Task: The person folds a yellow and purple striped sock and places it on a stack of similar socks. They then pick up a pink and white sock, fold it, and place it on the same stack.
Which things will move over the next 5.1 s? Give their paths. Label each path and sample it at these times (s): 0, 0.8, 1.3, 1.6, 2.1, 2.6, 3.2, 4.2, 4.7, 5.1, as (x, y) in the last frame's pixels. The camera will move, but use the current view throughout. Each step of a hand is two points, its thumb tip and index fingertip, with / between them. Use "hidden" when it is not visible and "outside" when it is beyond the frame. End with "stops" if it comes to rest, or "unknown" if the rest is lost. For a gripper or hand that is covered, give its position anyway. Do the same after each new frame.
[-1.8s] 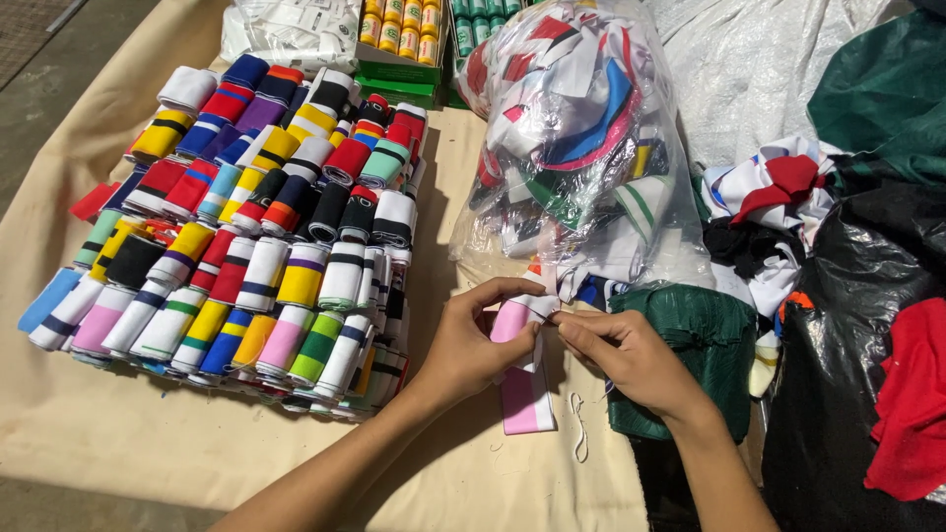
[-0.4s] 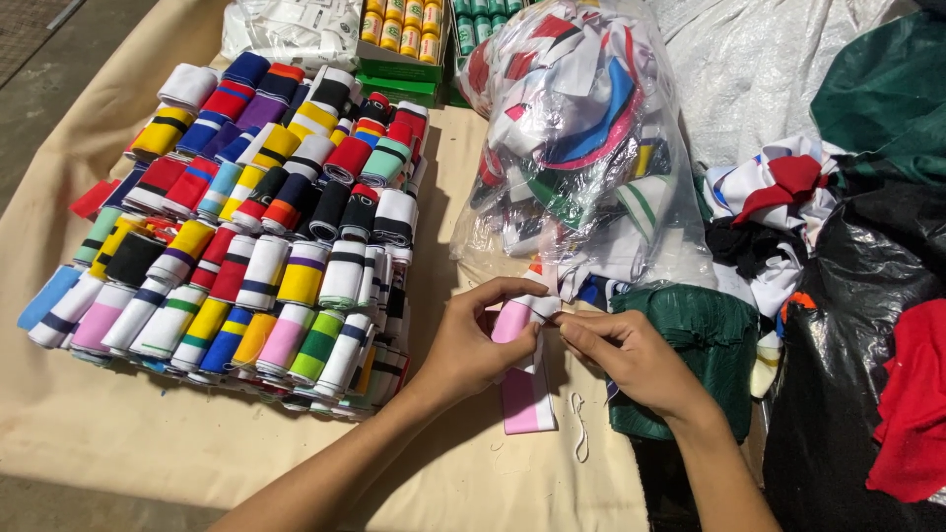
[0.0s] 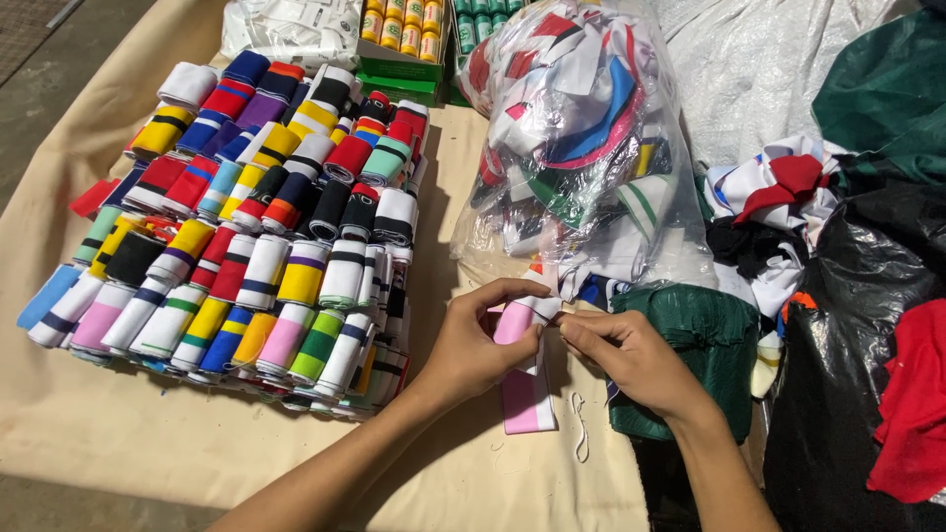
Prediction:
left hand: (540, 328)/(547, 287) (545, 330)/(550, 288) (544, 330)/(551, 288) (547, 331)/(554, 288) (550, 330)/(554, 287) (543, 322)/(551, 290) (548, 327)/(555, 283) (523, 304)/(533, 266) (537, 291)/(532, 269) (527, 288)/(537, 275)
right hand: (568, 328)/(542, 321) (568, 328)/(544, 329) (567, 328)/(542, 327) (569, 329)/(544, 328) (565, 326)/(548, 348) (565, 319)/(575, 356) (561, 321)/(553, 352) (566, 313)/(535, 320) (574, 304)/(547, 294) (576, 305)/(551, 293)

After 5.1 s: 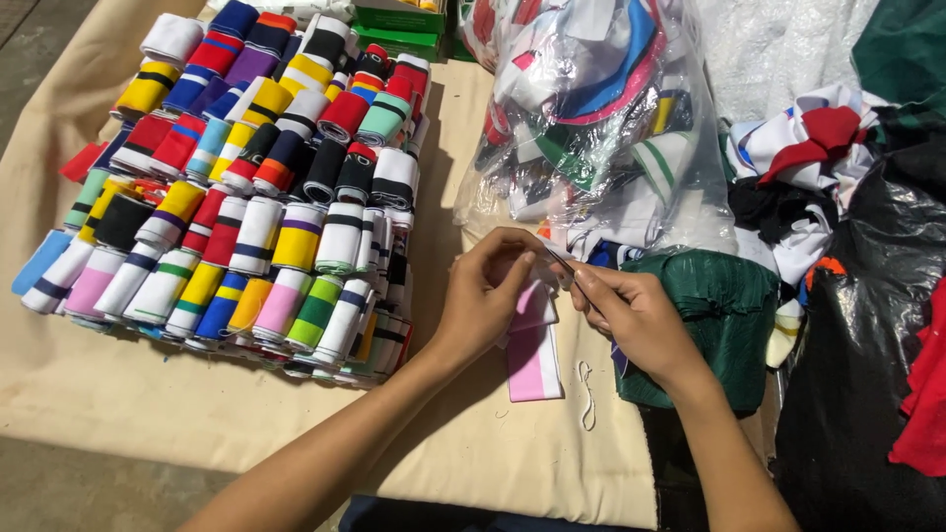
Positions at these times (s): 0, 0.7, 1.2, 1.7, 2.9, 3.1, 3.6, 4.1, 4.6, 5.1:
pink and white fabric strip: (531, 325) (529, 323) (532, 325) (534, 326) (534, 328) (534, 328) (531, 343) (572, 335) stops
blue-handled thread snips: (576, 278) (576, 288) (576, 286) (578, 291) (574, 291) (573, 290) (606, 276) (693, 297) (794, 283) (812, 265)
left hand: (533, 257)/(544, 244) (546, 266)/(553, 234) (549, 276)/(554, 237) (567, 294)/(572, 246) (572, 301)/(577, 249) (572, 301)/(577, 247) (532, 271)/(536, 217) (613, 302)/(630, 291) (772, 280)/(803, 266) (788, 254)/(802, 242)
right hand: (585, 275)/(559, 262) (579, 279)/(552, 269) (572, 281)/(566, 324) (577, 289)/(550, 284) (575, 290)/(546, 280) (575, 289)/(548, 278) (573, 275)/(568, 252) (667, 284)/(636, 279) (788, 301)/(811, 263) (798, 270)/(803, 241)

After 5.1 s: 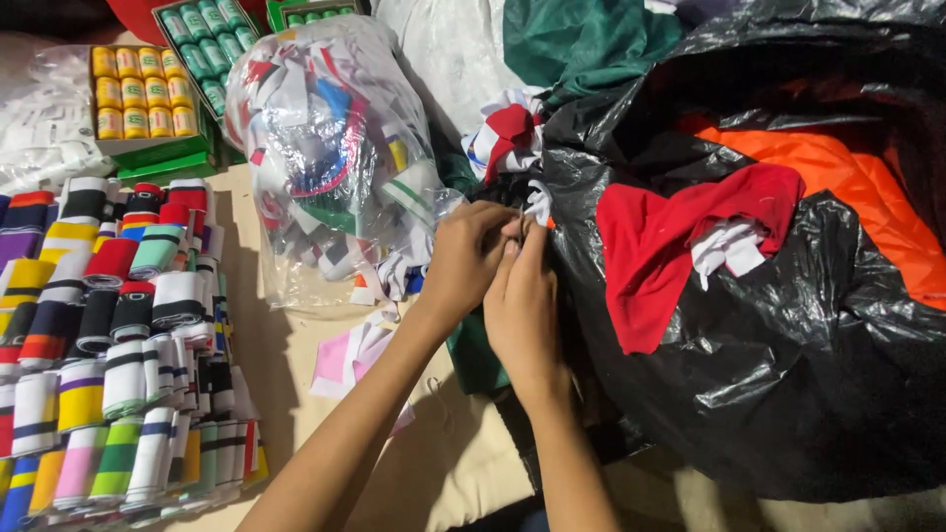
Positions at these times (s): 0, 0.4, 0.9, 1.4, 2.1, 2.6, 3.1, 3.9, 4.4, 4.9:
pink and white fabric strip: (352, 362) (352, 362) (352, 362) (347, 386) (329, 346) (318, 357) (320, 338) (327, 338) (314, 344) (317, 347)
blue-handled thread snips: (520, 236) (527, 232) (453, 283) (376, 337) (402, 345) (394, 323) (383, 317) (398, 304) (376, 334) (392, 311)
left hand: (516, 231)/(523, 218) (523, 245)/(541, 214) (496, 246)/(516, 203) (372, 407)/(341, 359) (340, 317)/(336, 298) (294, 324)/(323, 308) (316, 331)/(308, 315) (337, 329)/(297, 301) (297, 315)/(327, 295) (323, 324)/(312, 293)
right hand: (509, 245)/(510, 221) (523, 249)/(533, 219) (528, 216)/(533, 187) (351, 338)/(348, 337) (359, 349)/(373, 356) (364, 321)/(367, 339) (347, 311)/(367, 331) (366, 309)/(358, 307) (336, 338)/(329, 339) (353, 318)/(353, 303)

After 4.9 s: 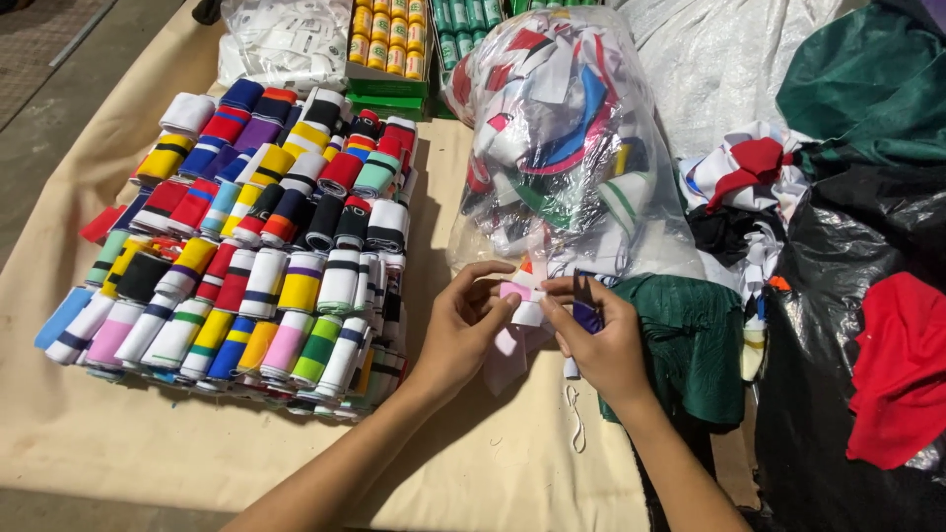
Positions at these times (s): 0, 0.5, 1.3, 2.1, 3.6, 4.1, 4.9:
blue-handled thread snips: (585, 309) (592, 307) (553, 320) (551, 327) stops
left hand: (521, 297)/(516, 264) (532, 304)/(532, 260) (523, 300)/(521, 281) (531, 328)/(534, 285) (528, 335)/(538, 291) stops
right hand: (545, 302)/(546, 286) (541, 308)/(551, 294) (553, 311)/(524, 324) (552, 332)/(526, 321) (549, 334)/(526, 327) (549, 337)/(526, 332) (552, 339)/(531, 342)

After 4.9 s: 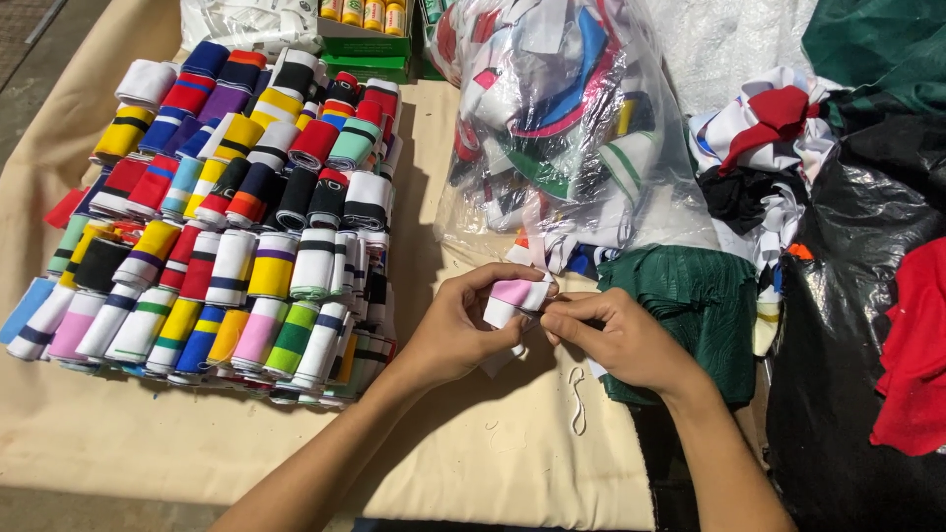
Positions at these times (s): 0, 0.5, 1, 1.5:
left hand: (529, 320)/(537, 268) (533, 331)/(546, 275) (528, 309)/(533, 258) (513, 290)/(529, 263)
right hand: (550, 321)/(527, 324) (545, 321)/(535, 345) (553, 307)/(527, 304) (550, 304)/(524, 290)

